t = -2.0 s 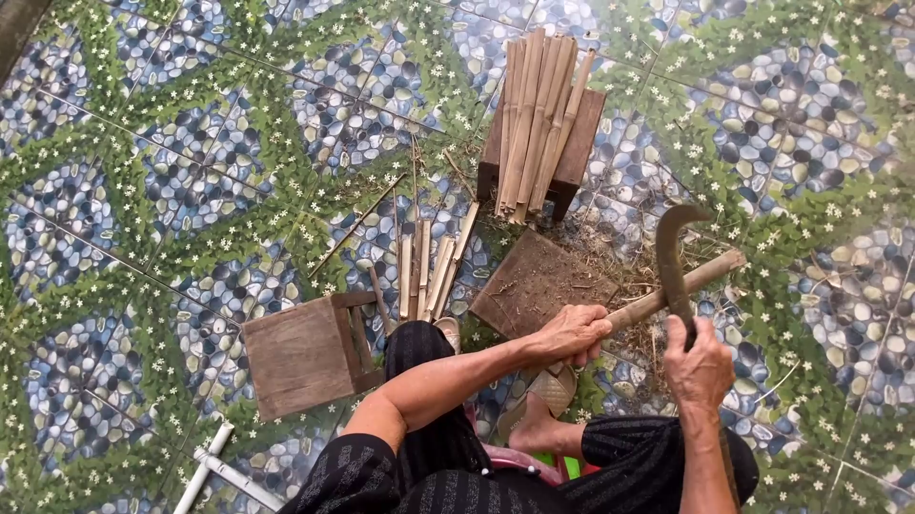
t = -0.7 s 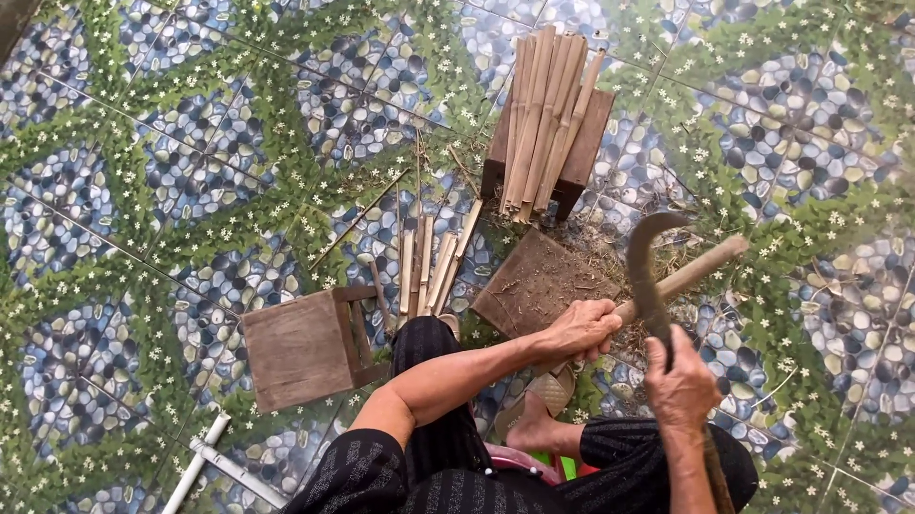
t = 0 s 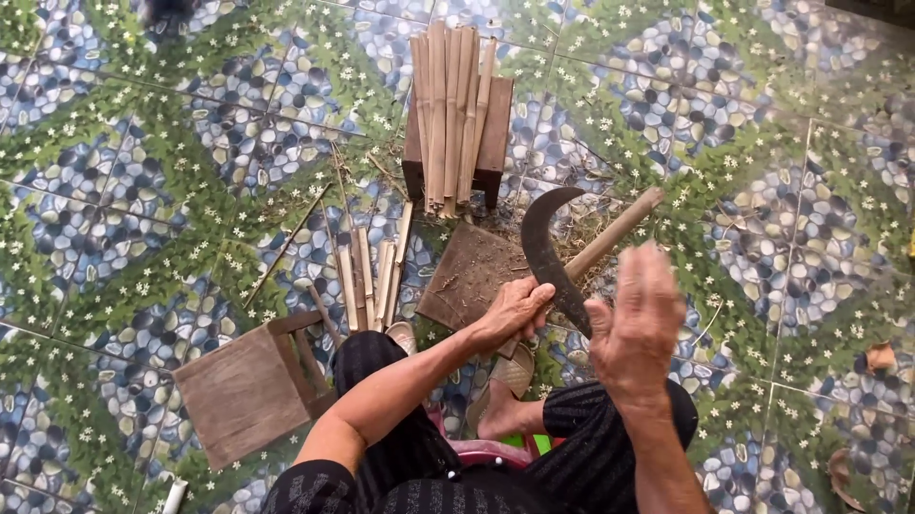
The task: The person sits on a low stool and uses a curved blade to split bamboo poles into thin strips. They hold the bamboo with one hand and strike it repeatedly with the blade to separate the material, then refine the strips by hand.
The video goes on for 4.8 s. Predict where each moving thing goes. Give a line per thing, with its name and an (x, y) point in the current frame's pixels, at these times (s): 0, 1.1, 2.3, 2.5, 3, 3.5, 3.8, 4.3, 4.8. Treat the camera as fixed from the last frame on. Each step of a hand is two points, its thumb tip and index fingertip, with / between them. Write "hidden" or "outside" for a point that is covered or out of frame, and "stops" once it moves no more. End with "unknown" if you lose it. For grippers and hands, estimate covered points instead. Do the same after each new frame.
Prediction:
long-handled curved blade: (559, 286) (557, 283) (607, 252) (572, 268) (558, 254) (535, 260) (559, 225) (567, 211) (556, 223)
split bamboo strip: (572, 270) (570, 271) (570, 284) (565, 277) (558, 258) (536, 260) (524, 266) (516, 275) (513, 280)
left hand: (549, 286)/(547, 305) (554, 287)/(551, 304) (546, 305)/(550, 316) (555, 295)/(556, 306) (537, 281)/(536, 295) (523, 282)/(525, 293) (512, 285)/(516, 296) (500, 298)/(503, 309) (494, 305)/(496, 318)
right hand: (589, 301)/(629, 245) (572, 320)/(590, 287) (617, 283)/(623, 281) (585, 301)/(594, 291) (568, 286)/(575, 277) (548, 288)/(558, 278) (572, 254)/(579, 256) (576, 245)/(578, 251) (567, 253)/(574, 253)

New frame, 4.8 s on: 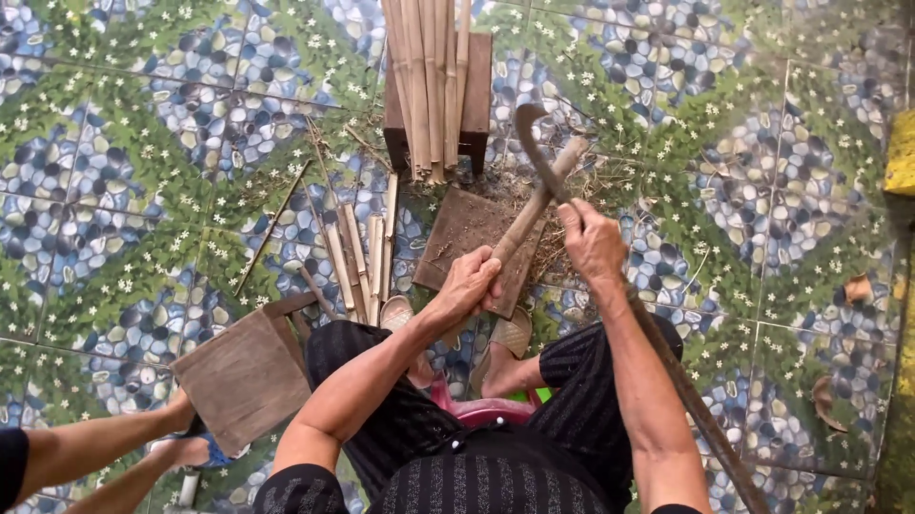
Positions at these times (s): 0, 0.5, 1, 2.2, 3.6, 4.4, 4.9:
long-handled curved blade: (550, 177) (547, 166) (536, 171) (510, 212) (529, 194) (589, 151) (582, 156)
left hand: (496, 264)/(499, 276) (494, 259)/(498, 271) (492, 256)/(495, 269) (486, 251)/(491, 263) (491, 246)/(498, 255) (500, 270)/(503, 277) (502, 266)/(507, 275)
right hand: (565, 206)/(570, 207) (565, 199)/(565, 200) (553, 207)/(558, 203) (530, 235)/(535, 227) (546, 218)/(549, 214) (599, 184)/(601, 184) (597, 185)/(600, 191)

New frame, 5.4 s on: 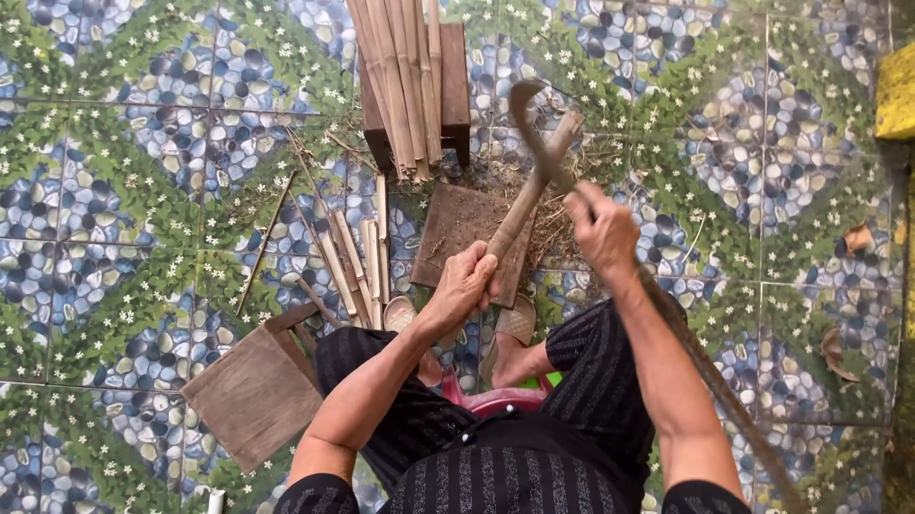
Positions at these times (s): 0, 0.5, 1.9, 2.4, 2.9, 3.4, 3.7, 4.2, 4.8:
long-handled curved blade: (550, 164) (551, 169) (577, 146) (504, 203) (539, 165) (520, 181) (535, 170) (576, 135) (554, 152)
left hand: (494, 259)/(496, 274) (498, 261)/(497, 276) (496, 255)/(497, 271) (485, 244)/(487, 252) (494, 253)/(495, 267) (490, 245)/(490, 255) (488, 252)/(489, 266) (491, 263)/(491, 277) (491, 257)/(490, 267)
right hand: (568, 195)/(575, 187) (568, 198)/(575, 191) (593, 183)/(596, 184) (524, 229)/(526, 210) (554, 199)/(559, 196) (532, 205)/(539, 191) (547, 200)/(555, 191) (582, 169)/(584, 171) (564, 177)/(569, 176)

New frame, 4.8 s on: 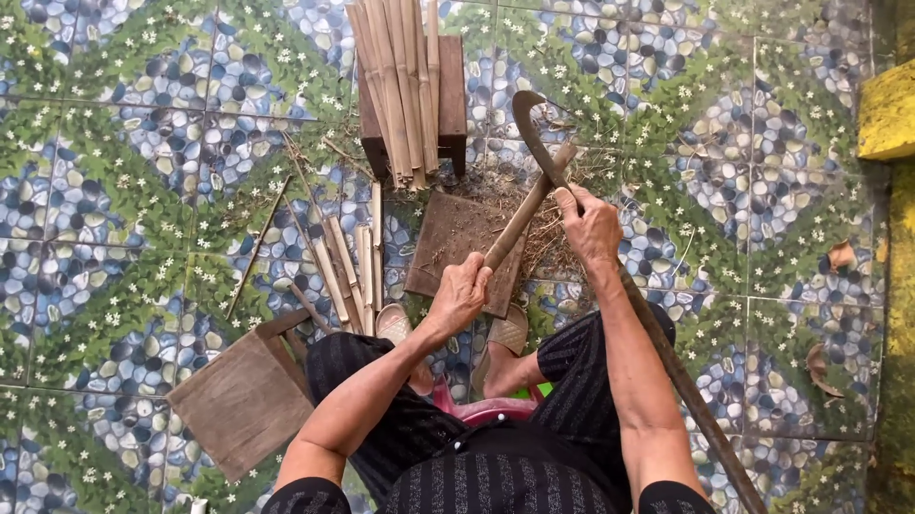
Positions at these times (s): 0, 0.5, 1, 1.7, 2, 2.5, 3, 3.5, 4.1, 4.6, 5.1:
long-handled curved blade: (549, 166) (556, 151) (553, 159) (546, 175) (596, 144) (536, 183) (512, 224) (558, 158) (599, 145) (522, 215) (530, 228)
left hand: (485, 268)/(484, 278) (487, 266)/(486, 277) (487, 267)/(484, 274) (489, 272)/(486, 281) (492, 259)/(491, 271) (492, 264)/(490, 276) (494, 259)/(490, 264) (496, 273)/(493, 278) (495, 261)/(491, 268) (494, 246)/(495, 250) (503, 262)/(499, 264)
right hand: (558, 191)/(563, 190) (568, 178)/(573, 183) (561, 184)/(567, 184) (559, 198)/(563, 200) (607, 177)/(609, 183) (550, 209)/(559, 202) (527, 240)/(534, 232) (565, 182)/(572, 182) (605, 180)/(606, 184) (539, 241)/(544, 228) (543, 250)/(551, 239)

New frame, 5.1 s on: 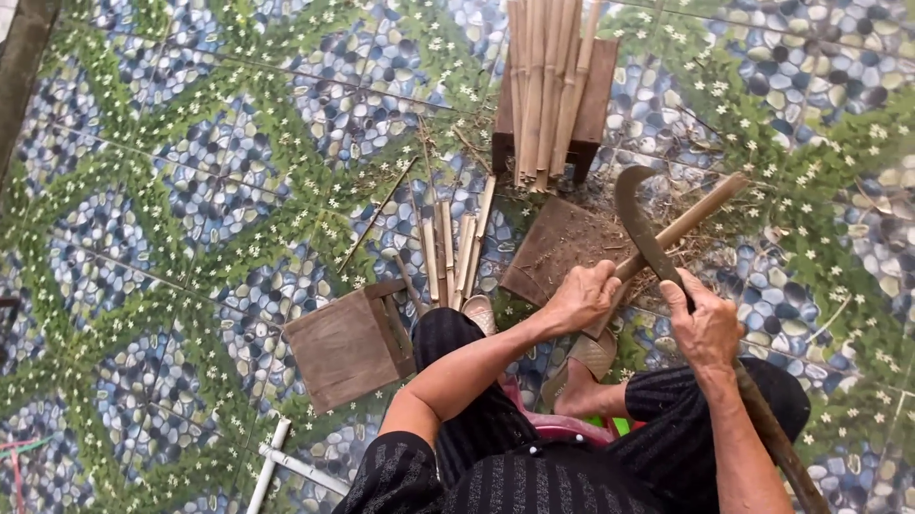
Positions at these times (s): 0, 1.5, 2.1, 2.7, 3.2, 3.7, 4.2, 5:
long-handled curved blade: (655, 256) (650, 252) (649, 265) (702, 207) (688, 202) (692, 199) (642, 226) (671, 216)
left hand: (618, 285)/(613, 286) (623, 282)/(616, 295) (619, 290)/(610, 294) (627, 280)/(622, 284) (604, 281)/(596, 288) (599, 281)/(592, 286) (603, 272)/(596, 275) (610, 278)/(601, 283)
right hand: (665, 282)/(675, 272) (664, 281)/(670, 271) (653, 289)/(665, 285) (711, 244)/(710, 248) (695, 233)/(693, 238) (702, 225)/(706, 232) (650, 251)/(663, 243) (682, 245)/(690, 243)

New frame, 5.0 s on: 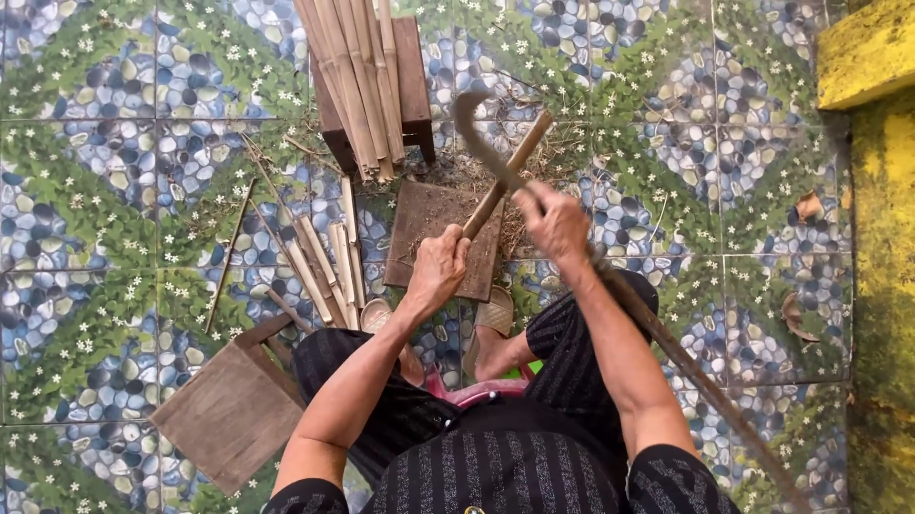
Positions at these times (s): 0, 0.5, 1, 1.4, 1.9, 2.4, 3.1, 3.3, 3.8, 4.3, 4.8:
long-handled curved blade: (499, 167) (540, 139) (539, 131) (529, 140) (513, 157) (502, 162) (514, 145) (466, 196) (491, 169) (508, 157) (515, 150)
left hand: (468, 241)/(462, 249) (468, 251)/(465, 256) (466, 250)/(462, 252) (463, 252)/(461, 254) (469, 253)/(467, 259) (463, 251)/(462, 266) (459, 257)/(459, 275) (455, 251)/(455, 267) (461, 253)/(461, 268) (459, 251)/(457, 255) (456, 253)/(453, 258)
right hand: (515, 190)/(524, 186) (547, 163)/(553, 167) (549, 156)/(559, 161) (537, 163)/(547, 166) (524, 178)/(536, 176) (518, 187)/(528, 184) (526, 168)/(531, 173) (491, 215)/(501, 212) (508, 193)/(517, 192) (518, 184)/(528, 184) (530, 178)/(537, 184)

